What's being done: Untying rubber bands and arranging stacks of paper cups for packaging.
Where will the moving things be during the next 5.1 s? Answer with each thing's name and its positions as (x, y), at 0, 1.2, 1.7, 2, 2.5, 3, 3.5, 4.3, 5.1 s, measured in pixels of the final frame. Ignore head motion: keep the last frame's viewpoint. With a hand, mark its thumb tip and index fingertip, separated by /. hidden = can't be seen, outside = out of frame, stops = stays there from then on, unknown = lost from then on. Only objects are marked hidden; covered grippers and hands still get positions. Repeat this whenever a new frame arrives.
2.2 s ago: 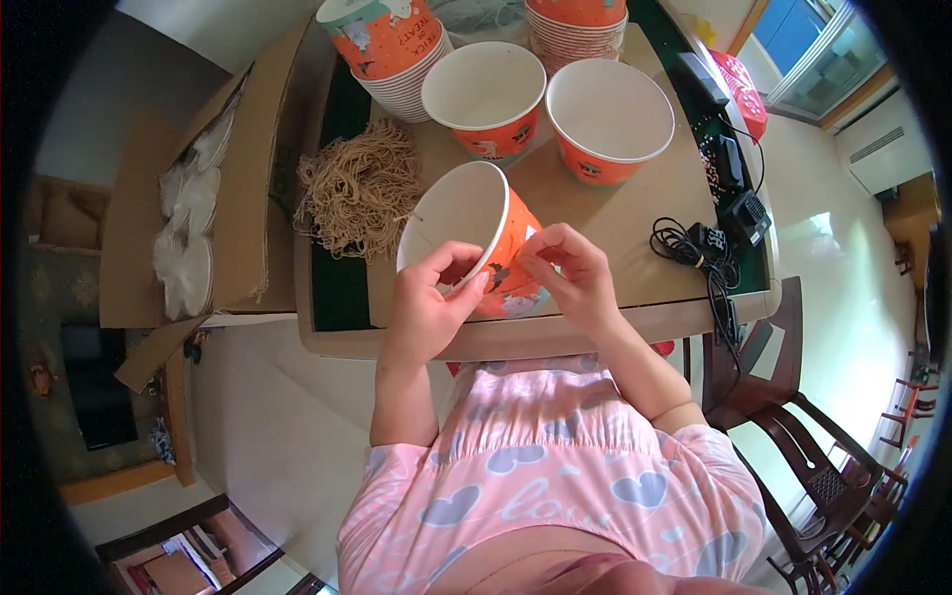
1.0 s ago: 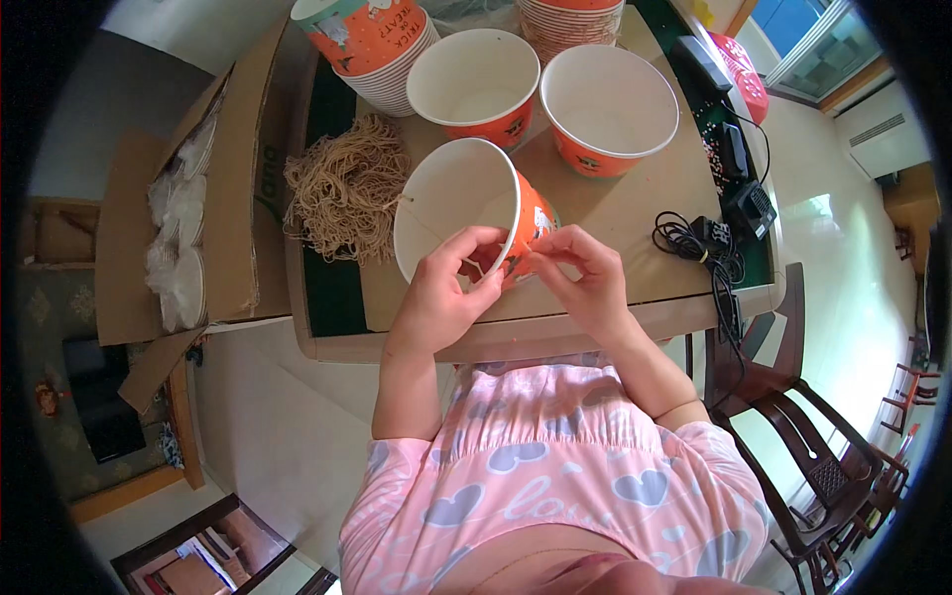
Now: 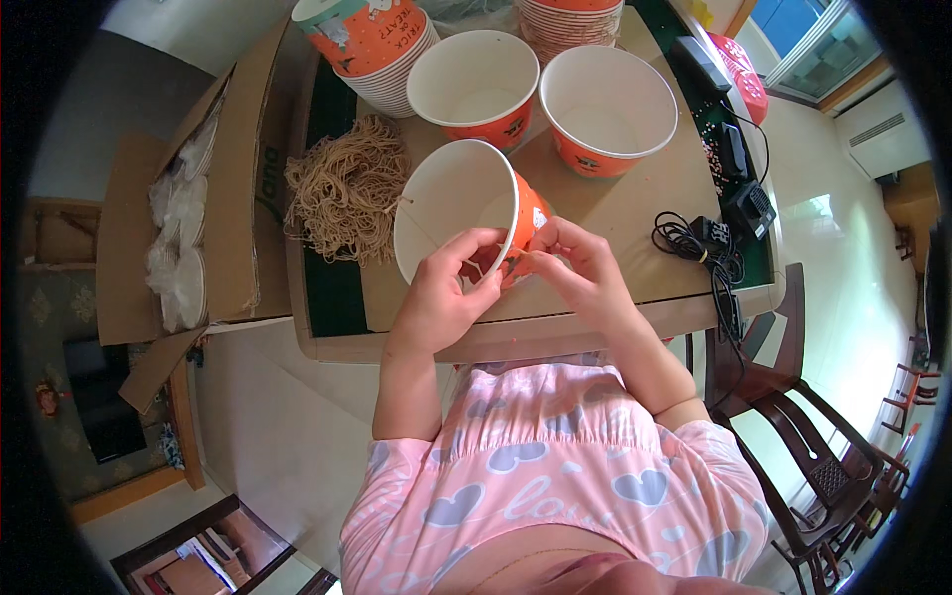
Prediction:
orange paper bucket: (467, 214) (474, 248) (476, 252) (493, 239) (493, 239) (498, 238) stops
piece of twine: (470, 265) (459, 268) (457, 263) (457, 263) (539, 278) (534, 284) (535, 275) (551, 267) (556, 257)
left hand: (500, 273)/(508, 240) (530, 283)/(534, 277) (526, 273)/(526, 269) (514, 318)/(518, 287) (532, 301)/(532, 284) (506, 300)/(503, 290) (552, 281)/(549, 245) (549, 276)/(540, 270) (556, 287)/(549, 270)
right hand: (530, 258)/(533, 257) (549, 286)/(548, 281) (541, 280)/(545, 267) (556, 274)/(558, 268) (562, 266)/(562, 260) (559, 264)/(556, 251) (555, 265)/(553, 257) (564, 258)/(564, 252) (566, 252)/(567, 245)

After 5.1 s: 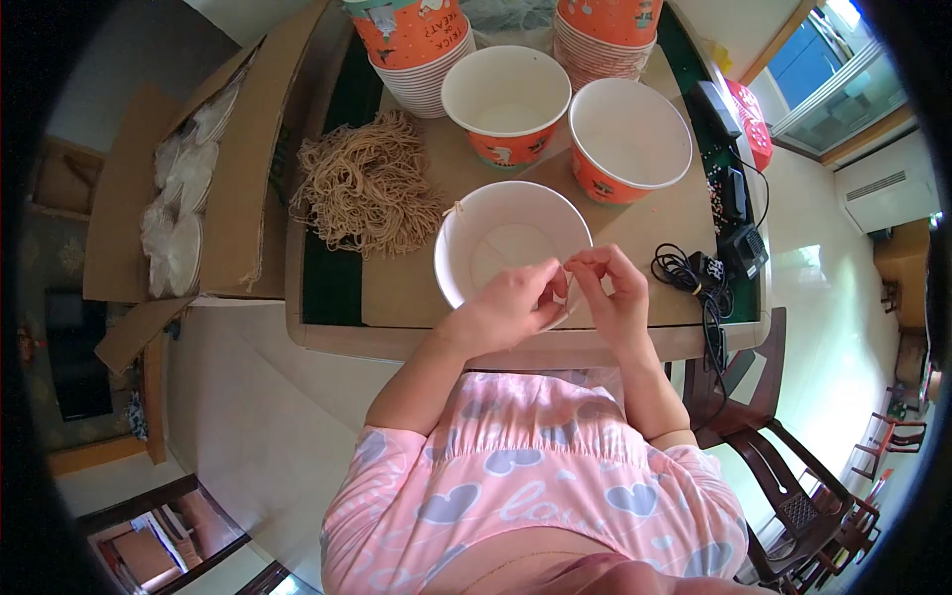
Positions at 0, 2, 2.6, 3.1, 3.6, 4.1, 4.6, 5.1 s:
piece of twine: (564, 272) (547, 262) (551, 266) (556, 269) (541, 266) (541, 265) (539, 262) (538, 256)
left hand: (560, 301)/(555, 284) (548, 266)/(550, 264) (543, 264)/(552, 255) (548, 273)/(553, 261) (523, 263)/(528, 257) (527, 257)/(532, 252) (527, 266)/(527, 265) (527, 256)/(524, 256)
right hand: (574, 269)/(575, 262) (558, 277)/(557, 262) (559, 276)/(569, 268) (559, 275)/(569, 269) (551, 277)/(560, 263) (549, 275)/(557, 268) (549, 274)/(556, 267) (546, 269)/(550, 256)

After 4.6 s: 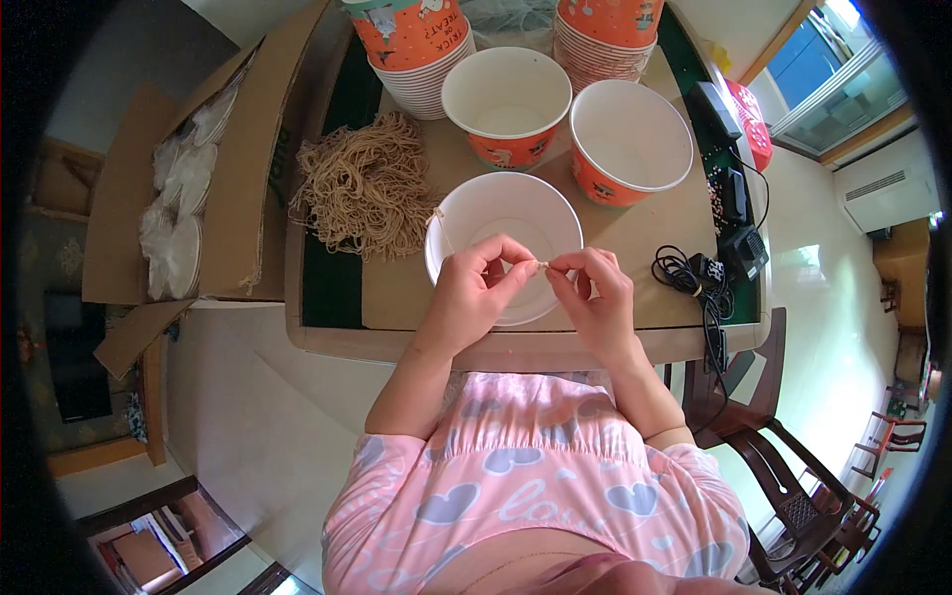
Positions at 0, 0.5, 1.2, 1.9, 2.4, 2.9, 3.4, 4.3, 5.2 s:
orange paper bucket: (503, 244) (502, 244) (502, 240) (502, 242) (503, 260) (502, 263) (504, 262) (512, 277) (516, 279)
piece of twine: (540, 265) (539, 259) (543, 256) (541, 256) (540, 253) (537, 256) (547, 260) (510, 240) (516, 218)
left hand: (528, 269)/(528, 268) (528, 259)/(525, 259) (530, 257)/(530, 260) (529, 253)/(528, 257) (530, 251)/(531, 248) (531, 254)/(528, 255) (540, 270)/(535, 270) (502, 239)/(505, 218) (461, 222)/(469, 227)
right hand: (550, 276)/(557, 269) (547, 272)/(551, 259) (553, 266)/(561, 259) (550, 266)/(558, 261) (555, 263)/(559, 259) (544, 269)/(552, 255) (555, 272)/(560, 260) (570, 240)/(568, 231) (575, 212)/(564, 220)

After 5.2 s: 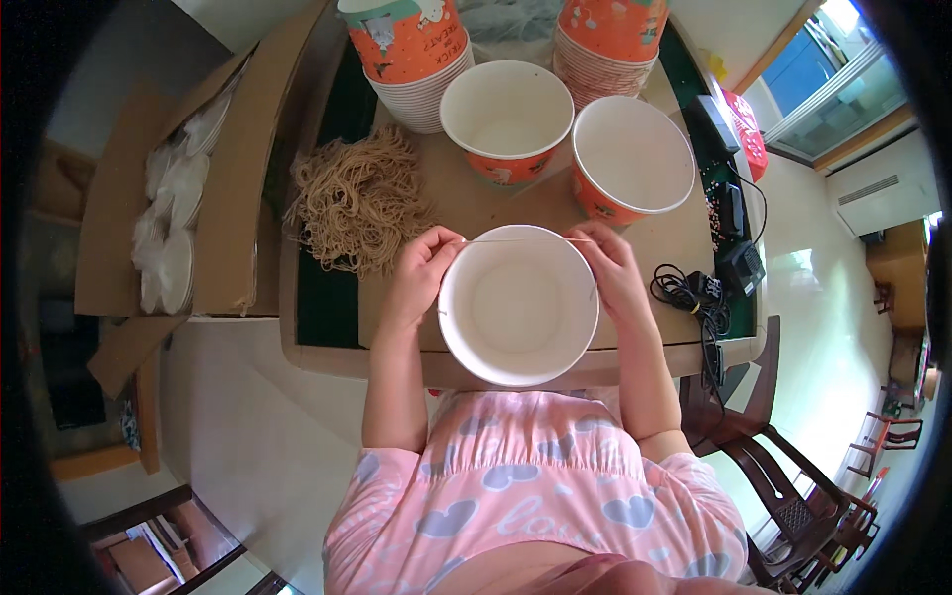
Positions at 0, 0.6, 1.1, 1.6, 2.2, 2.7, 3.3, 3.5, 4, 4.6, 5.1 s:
orange paper bucket: (518, 305) (522, 301) (528, 117) outside outside (600, 27) stops
orange paper bucket: (631, 162) (631, 162) (631, 162) (631, 162) (631, 162) (626, 191) (515, 248) stops
piece of twine: (516, 239) (522, 182) (527, 106) outside hidden hidden hidden hidden hidden hidden hidden
left hand: (460, 243)/(468, 248) (465, 264)/(477, 257) (439, 114)/(408, 60) outside (591, 36)/outside (439, 317)/(438, 312) (511, 403)/(525, 370) (602, 342)/(610, 299) (450, 333)/(453, 324) (435, 311)/(434, 306) (414, 285)/(411, 278)
right hand: (576, 233)/(564, 240) (559, 256)/(553, 250) (638, 107)/(608, 83) outside (701, 86)/(698, 73) (692, 178)/(684, 154) (667, 191)/(662, 164) (719, 212)/(700, 171) (619, 268)/(615, 263) (585, 322)/(579, 312) (635, 270)/(631, 259)

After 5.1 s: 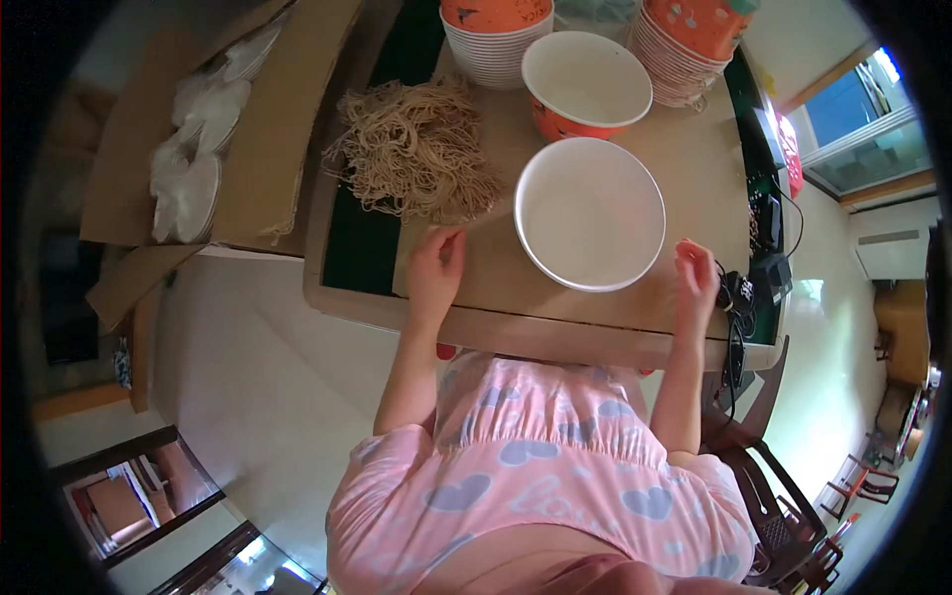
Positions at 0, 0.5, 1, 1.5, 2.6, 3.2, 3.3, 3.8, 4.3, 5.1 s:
piece of twine: hidden hidden (416, 191) (416, 196) (587, 322) (572, 294) (573, 293) (642, 318) (625, 323) (596, 329)
left hand: (461, 235)/(459, 228) (446, 144)/(433, 150) (424, 196)/(416, 198) (416, 199)/(416, 202) (576, 317)/(575, 316) (541, 322)/(536, 321) (546, 329)/(542, 327) (607, 296)/(614, 280) (644, 253)/(641, 245) (596, 264)/(608, 233)
right hand: (678, 258)/(677, 246) (673, 250)/(669, 246) (654, 279)/(648, 276) (612, 310)/(604, 298) (600, 341)/(595, 321) (748, 284)/(731, 284) (738, 270)/(725, 252) (667, 277)/(686, 216) (652, 258)/(657, 251) (623, 242)/(628, 236)

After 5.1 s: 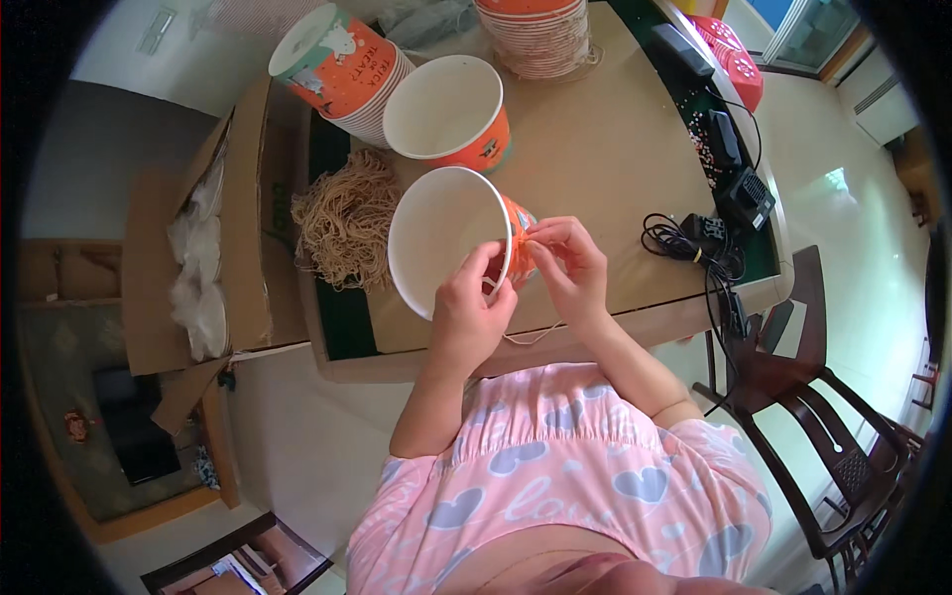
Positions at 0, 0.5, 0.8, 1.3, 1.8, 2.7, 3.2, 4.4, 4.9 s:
orange paper bucket: (458, 242) (464, 244) (462, 253) (456, 249) (445, 268) (442, 257) (441, 249) (428, 254) (433, 257)
piece of twine: (528, 341) (529, 342) (527, 343) (519, 345) (491, 358) (495, 350) (478, 348) (466, 334) (458, 339)
left hand: (506, 280)/(505, 246) (512, 287)/(509, 244) (511, 271)/(517, 252) (503, 253)/(502, 259) (503, 253)/(506, 256) (509, 281)/(521, 272) (503, 281)/(500, 278) (484, 247)/(491, 247) (483, 258)/(482, 257)
right hand: (530, 247)/(533, 239) (526, 259)/(532, 250) (527, 262)/(533, 253) (533, 281)/(536, 272) (508, 255)/(509, 237) (514, 241)/(524, 240) (514, 219)/(521, 223) (505, 256)/(491, 241) (501, 262)/(503, 256)

